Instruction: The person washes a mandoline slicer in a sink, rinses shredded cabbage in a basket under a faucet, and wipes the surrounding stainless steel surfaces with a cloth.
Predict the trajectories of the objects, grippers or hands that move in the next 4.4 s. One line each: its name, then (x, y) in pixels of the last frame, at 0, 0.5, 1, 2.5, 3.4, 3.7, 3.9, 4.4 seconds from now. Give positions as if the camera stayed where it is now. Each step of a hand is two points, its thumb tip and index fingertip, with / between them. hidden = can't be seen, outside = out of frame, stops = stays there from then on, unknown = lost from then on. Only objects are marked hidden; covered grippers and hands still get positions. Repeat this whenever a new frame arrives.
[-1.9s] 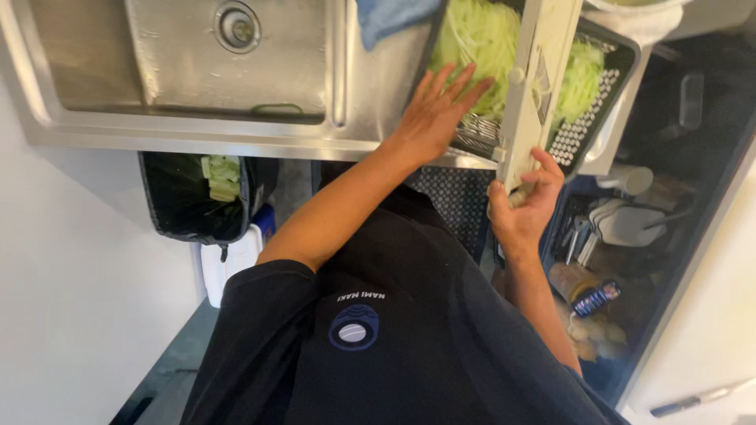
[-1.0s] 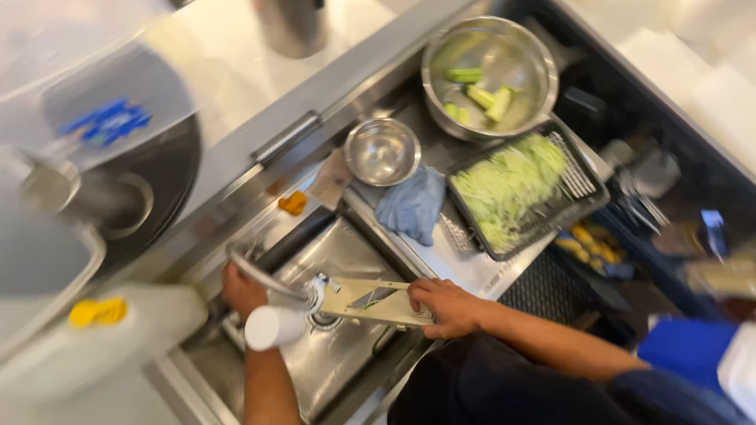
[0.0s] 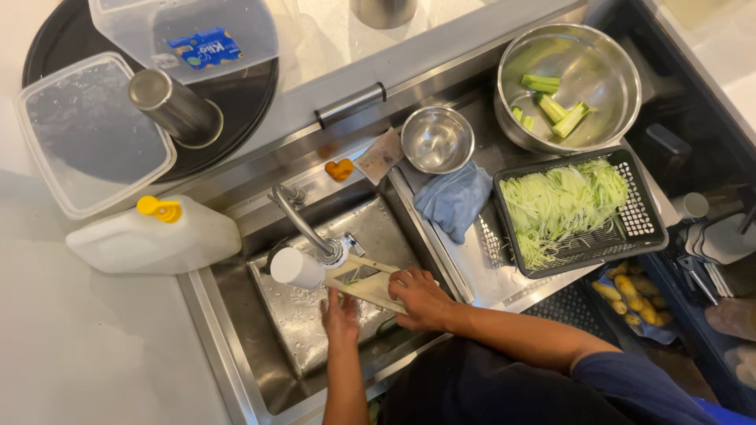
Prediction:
cream plastic mandoline slicer: (369, 281) (366, 277) (340, 282) (337, 287) (333, 268) (348, 273) (354, 278) (359, 282)
left hand: (331, 285)/(327, 287) (335, 273)/(339, 265) (323, 274)/(316, 269) (327, 273)/(324, 271) (332, 268)/(332, 268) (326, 269)/(327, 269) (331, 269)/(330, 268) (334, 269)/(333, 269)
right hand: (400, 317)/(395, 298) (371, 280)/(377, 257) (356, 263)/(349, 270) (345, 291)/(334, 278) (367, 289)/(351, 266) (371, 283)/(361, 271) (374, 285)/(362, 272) (375, 290)/(364, 275)

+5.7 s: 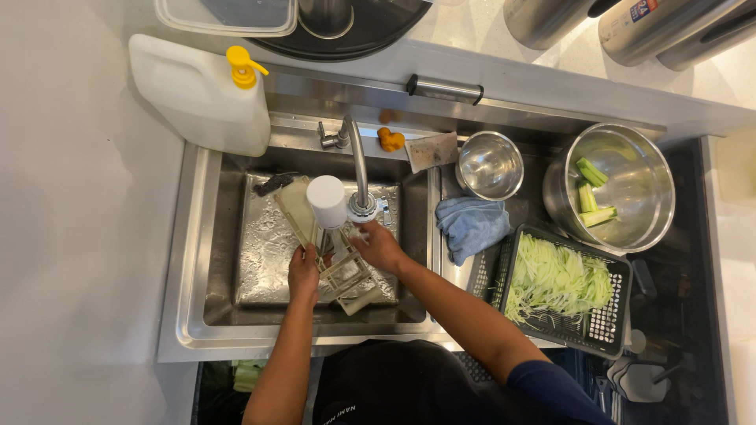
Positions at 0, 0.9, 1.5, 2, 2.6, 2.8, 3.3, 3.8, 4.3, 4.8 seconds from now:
cream plastic mandoline slicer: (327, 244) (334, 226) (334, 234) (347, 235) (329, 244) (332, 242) (322, 243) (355, 232) (330, 233) (322, 243)
left hand: (309, 244)/(315, 241) (321, 232)/(323, 230) (321, 243)/(319, 239) (336, 218)/(328, 216) (312, 229)/(312, 231) (318, 225)/(317, 227) (313, 224)/(297, 223) (362, 216)/(319, 209) (313, 202)/(319, 200) (300, 220)/(318, 217)
right hand: (348, 240)/(351, 220) (358, 256)/(363, 248) (355, 273)/(359, 263) (364, 270)/(366, 264) (355, 277)/(360, 266) (360, 276)/(364, 263) (358, 273)/(363, 259) (365, 267)/(373, 253) (365, 262)/(368, 263) (333, 237)/(331, 218)

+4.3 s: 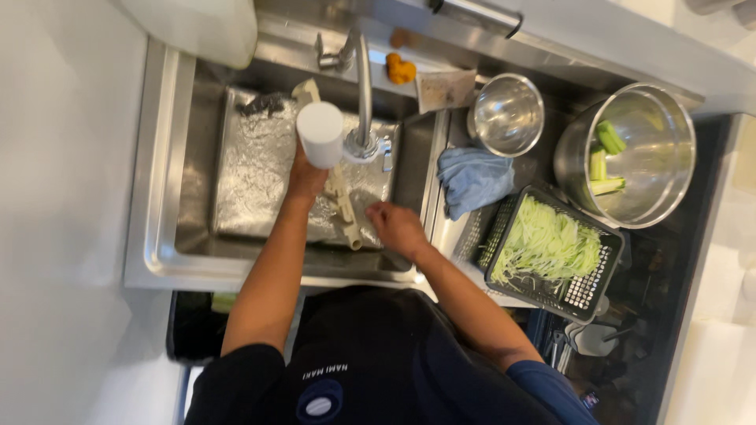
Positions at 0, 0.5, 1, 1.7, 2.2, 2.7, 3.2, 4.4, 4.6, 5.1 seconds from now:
cream plastic mandoline slicer: (332, 169) (322, 179) (317, 175) (320, 179) (331, 182) (330, 178) (349, 167) (346, 169) stops
left hand: (318, 130)/(323, 128) (300, 149)/(320, 148) (299, 147)/(323, 142) (302, 147)/(326, 145) (305, 147)/(330, 162) (299, 148)/(333, 144) (304, 144)/(329, 142) (322, 161)/(326, 158) (321, 164)/(321, 158) (315, 167)/(317, 157)
right hand: (370, 207)/(371, 207) (336, 174)/(336, 152) (322, 160)/(319, 152) (326, 157)/(325, 153) (344, 166)/(337, 149) (352, 171)/(350, 153) (364, 172)/(358, 165) (359, 171)/(360, 163) (356, 173)/(360, 163) (354, 177)/(359, 168)

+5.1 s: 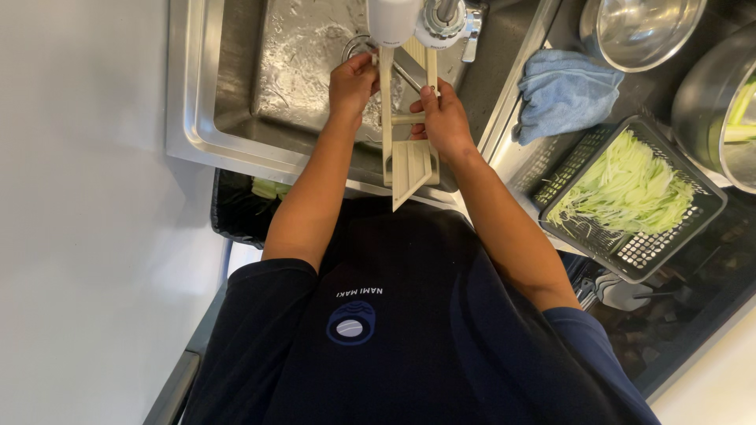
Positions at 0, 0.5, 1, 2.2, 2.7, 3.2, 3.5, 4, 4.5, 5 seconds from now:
cream plastic mandoline slicer: (409, 80) (414, 80) (422, 104) (359, 75) (384, 90) (379, 89) (383, 92) (406, 108) (413, 112) (412, 117)
left hand: (377, 67)/(381, 54) (372, 59)/(381, 54) (369, 47)/(360, 55) (298, 39)/(289, 37) (352, 40)/(339, 31) (336, 44)/(327, 41) (342, 50)/(330, 46) (383, 60)/(349, 28) (408, 60)/(405, 57) (411, 67)/(410, 66)
right hand: (424, 88)/(430, 78) (431, 90)/(423, 93) (429, 108)/(388, 113) (464, 120)/(447, 120) (423, 126)/(425, 109) (422, 131)/(424, 113) (427, 133)/(429, 118) (439, 147)/(445, 136) stops

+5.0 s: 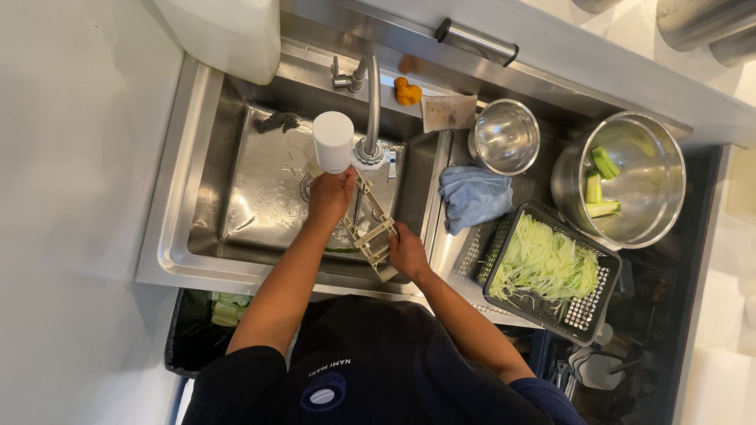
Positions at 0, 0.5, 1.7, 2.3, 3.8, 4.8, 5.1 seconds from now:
cream plastic mandoline slicer: (360, 215) (362, 207) (355, 198) (356, 216) (362, 205) (382, 206) (398, 197)
chrome faucet handle: (339, 76) (339, 76) (339, 76) (339, 76) (339, 76) (299, 87) (326, 48)
left hand: (352, 179)/(352, 179) (337, 167)/(333, 172) (353, 177)/(344, 175) (357, 186)/(355, 191) (324, 165)/(324, 158) (320, 95)/(314, 70) (344, 186)/(339, 174)
right hand: (391, 237)/(393, 225) (397, 237)/(400, 224) (389, 217)/(392, 205) (388, 237)/(393, 226) (384, 235)/(388, 226) (396, 241)/(402, 231) (403, 239)/(413, 228)

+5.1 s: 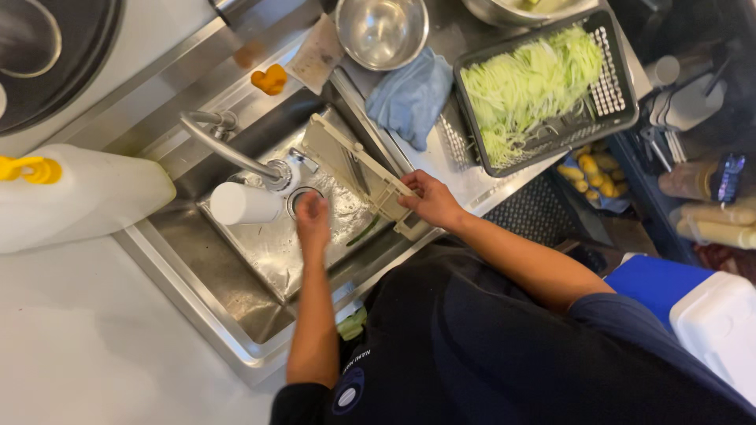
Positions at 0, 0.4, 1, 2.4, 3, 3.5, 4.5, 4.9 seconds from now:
cream plastic mandoline slicer: (364, 175) (359, 159) (436, 139) (495, 137) (588, 195) stops
left hand: (324, 200)/(314, 193) (373, 178)/(376, 172) (434, 181)/(426, 164) (453, 172)/(430, 158) (474, 183)/(457, 169) (512, 407)/(492, 399) outside (493, 358)/(478, 350)
right hand: (400, 200)/(401, 183) (393, 210)/(387, 187) (630, 98)/(653, 72) (687, 127)/(701, 112) (727, 274)/(735, 266) outside outside (693, 294)/(692, 286)

